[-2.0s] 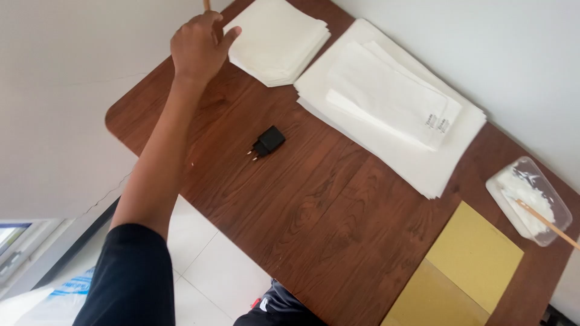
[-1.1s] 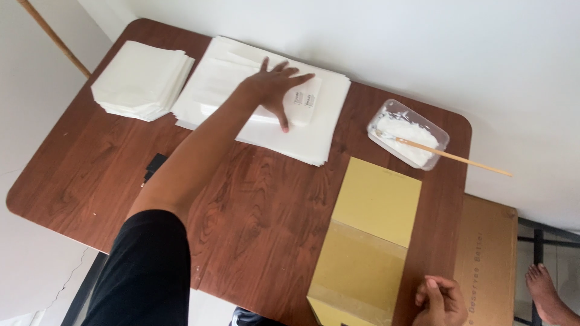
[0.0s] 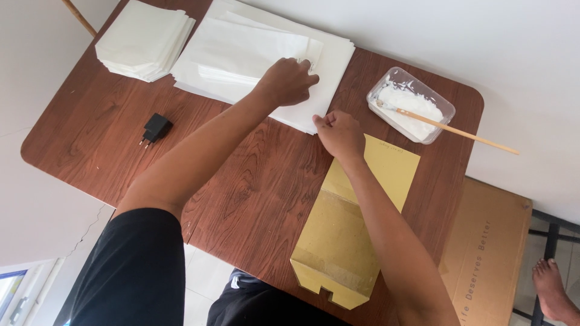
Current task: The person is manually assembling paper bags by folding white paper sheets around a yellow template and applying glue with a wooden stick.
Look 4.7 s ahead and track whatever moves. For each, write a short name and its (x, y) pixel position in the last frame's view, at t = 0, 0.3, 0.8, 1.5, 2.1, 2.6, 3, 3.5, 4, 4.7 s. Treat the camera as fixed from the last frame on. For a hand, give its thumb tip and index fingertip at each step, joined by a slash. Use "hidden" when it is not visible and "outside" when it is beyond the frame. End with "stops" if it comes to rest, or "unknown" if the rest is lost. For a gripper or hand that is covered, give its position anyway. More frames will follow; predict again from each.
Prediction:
yellow cardboard template: (352, 219) (352, 219) (352, 219) (352, 219) (352, 219) (352, 219) (359, 216) (356, 230) (116, 230) (346, 193)
white paper sheet: hidden (305, 107) (309, 105) (353, 154) (398, 238) (384, 238) (418, 247) (412, 262) (338, 227) (320, 297)
left hand: (301, 84)/(301, 86) (299, 82)/(304, 83) (296, 78)/(305, 77) (293, 82)/(305, 81) (291, 232)/(294, 209) (303, 212)/(314, 200) (349, 201)/(328, 167) (345, 213)/(340, 187) (62, 223)/(60, 238) (327, 171)/(317, 154)
right hand: (317, 116)/(322, 130) (320, 108)/(327, 124) (325, 103)/(332, 120) (452, 205)/(456, 198) outside outside/(479, 299) (408, 272)/(415, 265) (383, 286)/(420, 265) (326, 245)/(340, 219) (391, 250)/(402, 231)

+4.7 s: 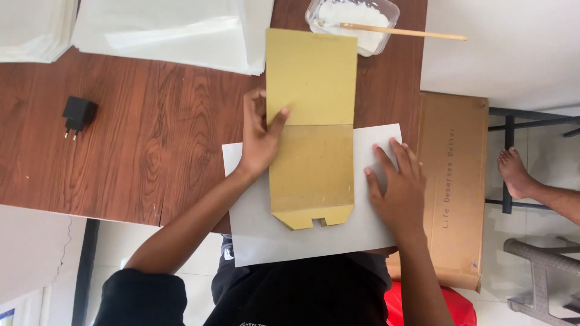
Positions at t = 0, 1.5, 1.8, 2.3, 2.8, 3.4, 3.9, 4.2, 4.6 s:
yellow cardboard template: (311, 127) (318, 134) (322, 138) stops
white paper sheet: (313, 235) (268, 199) stops
left hand: (285, 107)/(269, 92) (258, 160)/(251, 123) (254, 165)/(247, 129) (253, 166)/(245, 128) (253, 164)/(245, 128) (253, 164)/(246, 128) (256, 163)/(249, 129) stops
right hand: (368, 171)/(374, 151) (327, 184)/(331, 148) (331, 183)/(331, 157) (333, 181)/(331, 155) (337, 183)/(332, 164) (340, 182)/(335, 161) (345, 183)/(341, 161) stops

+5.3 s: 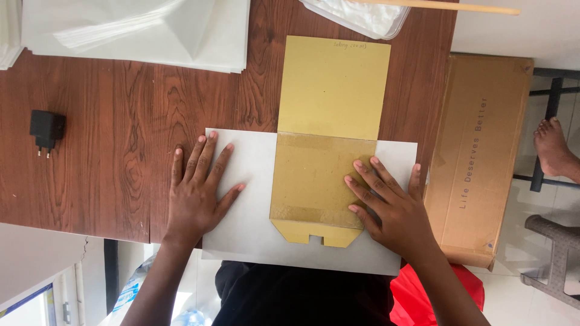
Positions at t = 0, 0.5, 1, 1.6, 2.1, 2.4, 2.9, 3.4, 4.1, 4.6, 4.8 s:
yellow cardboard template: (327, 140) (334, 141) (336, 141) (342, 142) (347, 140) (349, 131) stops
white paper sheet: (263, 199) (263, 199) (263, 199) (263, 199) (263, 199) (263, 199) (263, 199) (271, 189) (272, 192) (326, 211) (331, 203)
left hand: (244, 184)/(232, 146) (245, 184)/(232, 146) (245, 184)/(232, 146) (246, 185)/(232, 147) (245, 184)/(232, 147) (245, 185)/(232, 147) (159, 236)/(163, 241) (212, 252)/(211, 254) (206, 254)/(204, 254) outside/(310, 302) (361, 296)/(352, 290)
right hand: (351, 206)/(345, 181) (359, 206)/(352, 181) (358, 207)/(354, 182) (364, 207)/(358, 181) (368, 206)/(362, 181) (367, 208)/(361, 182) (373, 205)/(365, 180) (365, 207)/(363, 181) (367, 209)/(366, 185) (373, 207)/(369, 185) (379, 204)/(374, 186)

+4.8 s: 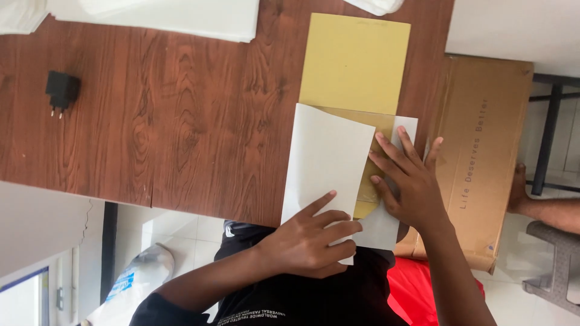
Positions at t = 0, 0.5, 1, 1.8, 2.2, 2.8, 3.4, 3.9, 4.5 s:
yellow cardboard template: (352, 95) (352, 95) (352, 95) (352, 95) (352, 95) (352, 95) (352, 95) (340, 92) (348, 91)
white paper sheet: (328, 177) (335, 175) (338, 179) (338, 177) (342, 178) (340, 184) (341, 192) (343, 193) (336, 191)
left hand: (353, 257)/(344, 248) (374, 250)/(365, 238) (314, 191)/(324, 159) (318, 217)/(330, 163) (312, 228)/(330, 179) (323, 199)/(334, 149) (319, 212)/(336, 158) (316, 214)/(334, 162) (317, 217)/(336, 160)
right hand: (374, 174)/(370, 156) (376, 172)/(368, 159) (381, 173)/(375, 155) (384, 175)/(379, 160) (388, 176)/(380, 160) (399, 175)/(390, 153) (401, 92)/(412, 73) (389, 66)/(383, 80) (398, 70)/(391, 78)

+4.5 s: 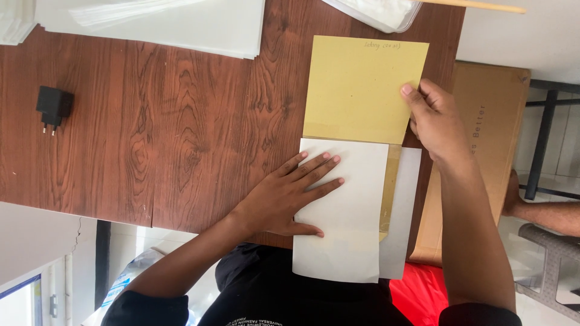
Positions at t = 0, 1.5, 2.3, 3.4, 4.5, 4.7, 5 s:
yellow cardboard template: (358, 110) (343, 118) (341, 123) (358, 109) (355, 113) (335, 97) (352, 108)
left hand: (325, 238)/(345, 180) (323, 222)/(327, 185) (316, 242)/(335, 186) (315, 175)/(289, 135) (314, 141)/(298, 163) (305, 137)/(300, 158) (306, 137)/(301, 154)
right hand: (407, 89)/(400, 96) (339, 94)/(345, 67) (327, 82)/(319, 50) (318, 28)/(341, 29) (312, 30)/(334, 24) (340, 108)/(339, 96) (343, 191)/(341, 167)

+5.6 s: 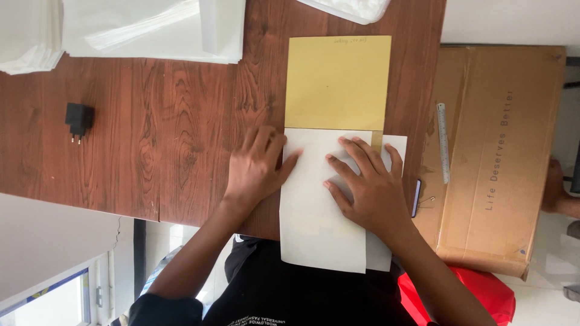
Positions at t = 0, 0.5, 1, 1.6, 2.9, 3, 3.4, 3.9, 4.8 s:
left hand: (300, 152)/(283, 144) (299, 218)/(295, 160) (287, 278)/(303, 231) (273, 267)/(279, 246) (308, 195)/(316, 144) (308, 192)/(316, 143) (341, 181)/(345, 130) (330, 184)/(342, 133) (337, 187)/(354, 143)
right hand: (329, 182)/(329, 161) (328, 184)/(328, 160) (327, 185)/(327, 165) (328, 182)/(327, 166) (327, 264)/(314, 215) (329, 261)/(317, 217) (406, 197)/(409, 182) (373, 187)/(384, 174) (387, 165)/(391, 177)

